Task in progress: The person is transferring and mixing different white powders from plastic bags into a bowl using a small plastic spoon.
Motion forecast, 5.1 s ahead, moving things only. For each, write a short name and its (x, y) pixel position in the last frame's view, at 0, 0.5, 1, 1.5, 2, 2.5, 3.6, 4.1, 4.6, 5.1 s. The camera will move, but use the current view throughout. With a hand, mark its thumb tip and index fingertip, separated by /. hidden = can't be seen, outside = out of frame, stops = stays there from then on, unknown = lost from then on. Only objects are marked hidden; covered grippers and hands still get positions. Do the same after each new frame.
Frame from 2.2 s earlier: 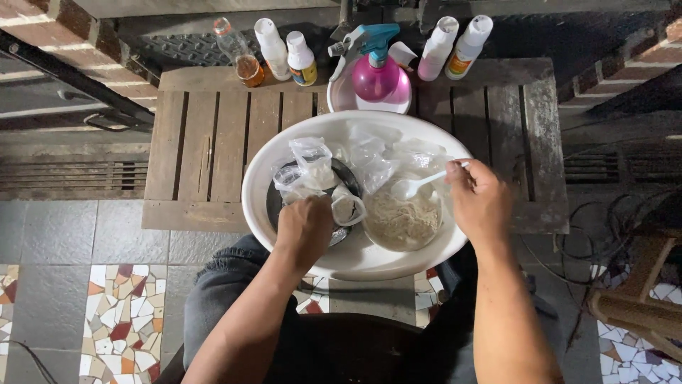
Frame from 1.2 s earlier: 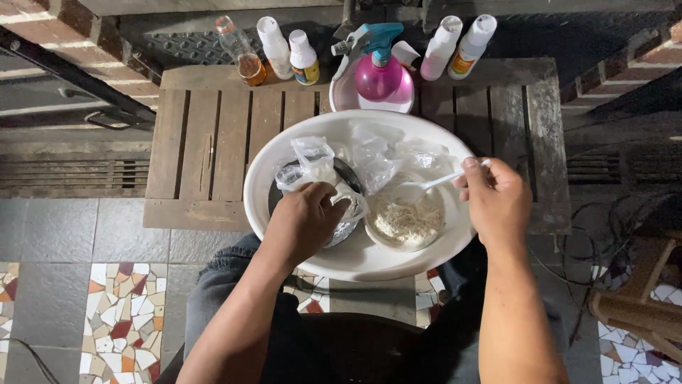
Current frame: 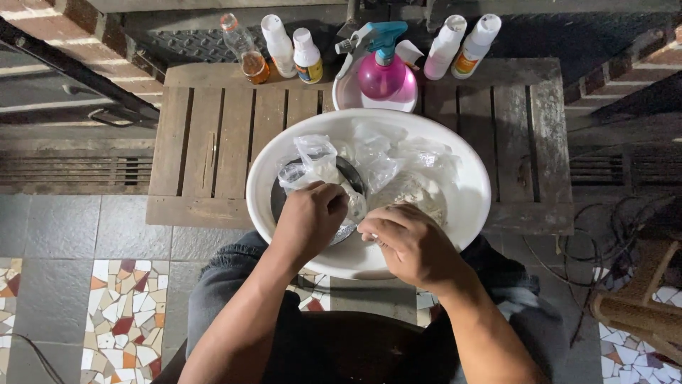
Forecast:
white plastic spoon: (368, 236) (405, 198) (448, 178) (447, 179) (448, 178) (419, 191) (381, 209) (372, 208) (368, 216) (372, 216)
left hand: (341, 202)/(343, 196) (342, 201)/(345, 194) (346, 198)/(348, 193) (346, 211)/(338, 196) (353, 203)/(341, 187) (346, 197)/(350, 189) (350, 196)/(351, 189) (339, 215)/(334, 216) (327, 212)/(325, 215) (336, 201)/(334, 201)
right hand: (367, 232)/(364, 237) (428, 198)/(424, 198) (468, 165)/(469, 170) (472, 164)/(467, 174) (476, 164)/(471, 171) (457, 169)/(446, 180) (381, 210)/(374, 212) (378, 209)/(374, 207) (370, 214)/(367, 212) (380, 212)/(377, 216)

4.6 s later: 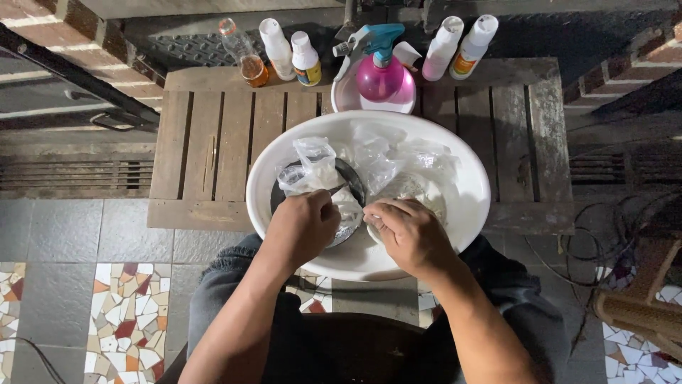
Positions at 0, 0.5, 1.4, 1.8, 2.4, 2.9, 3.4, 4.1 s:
left hand: (327, 214)/(325, 217) (336, 203)/(334, 203) (341, 194)/(339, 191) (343, 196)/(335, 185) (336, 218)/(328, 197) (331, 204)/(331, 205) (341, 193)/(343, 188) (345, 195)/(352, 188)

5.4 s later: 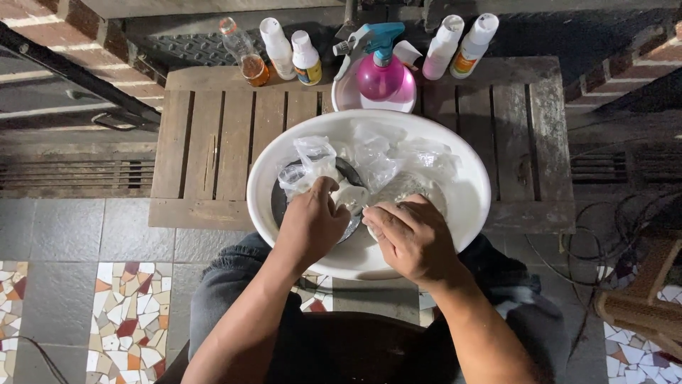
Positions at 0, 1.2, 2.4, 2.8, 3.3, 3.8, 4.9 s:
white plastic spoon: hidden (372, 201) (441, 179) (444, 180) (446, 180) (453, 182) (412, 192)
left hand: (341, 211)/(336, 191) (333, 205)/(331, 194) (346, 195)/(339, 187) (346, 198)/(340, 187) (346, 199)/(341, 188) (339, 194)/(337, 190) (335, 197)/(336, 194)
right hand: (369, 218)/(365, 215) (385, 205)/(383, 200) (462, 163)/(458, 178) (462, 166)/(454, 181) (465, 163)/(458, 180) (488, 162)/(479, 168) (443, 186)/(437, 183)

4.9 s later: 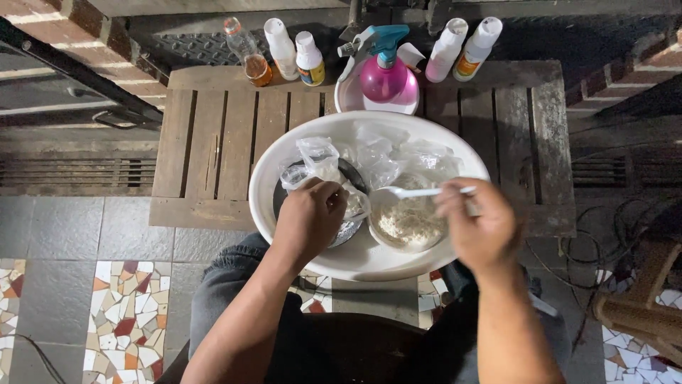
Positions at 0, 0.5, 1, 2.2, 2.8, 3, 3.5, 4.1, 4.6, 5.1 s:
white plastic spoon: (416, 193) (444, 179) (455, 182) (380, 200) (440, 179) (442, 181) (450, 180) (401, 190) (376, 207) (372, 229)
left hand: (338, 197)/(339, 194) (345, 194)/(340, 186) (345, 195)/(341, 186) (334, 188)/(327, 213) (342, 194)/(335, 191) (344, 195)/(337, 190) (343, 196)/(336, 190) (336, 185)/(337, 189) (341, 200)/(343, 196) (344, 198)/(349, 192)
right hand: (447, 187)/(441, 184) (472, 165)/(467, 176) (476, 168)/(470, 180) (392, 203)/(386, 201) (462, 167)/(453, 182) (460, 168)/(452, 183) (475, 166)/(467, 176) (438, 179)/(429, 184) (390, 206)/(383, 209) (370, 224)/(365, 228)

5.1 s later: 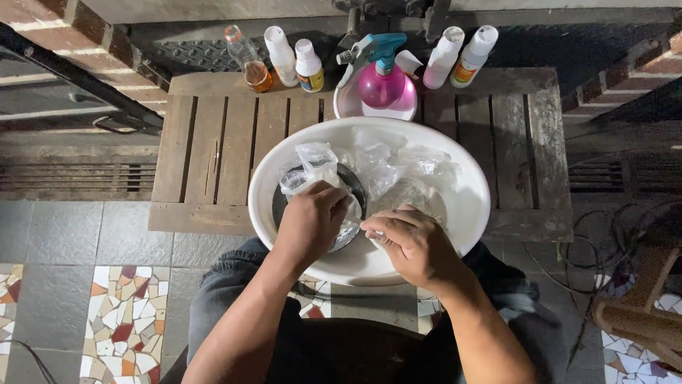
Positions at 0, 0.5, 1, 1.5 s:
white plastic spoon: (371, 234) (371, 214) (370, 213) (367, 237)
left hand: (343, 203)/(348, 197) (344, 211)/(331, 201) (331, 207)/(332, 205) (351, 210)/(336, 205)
right hand: (369, 228)/(363, 232) (379, 221)/(372, 219) (375, 224)/(369, 226) (383, 234)/(371, 250)

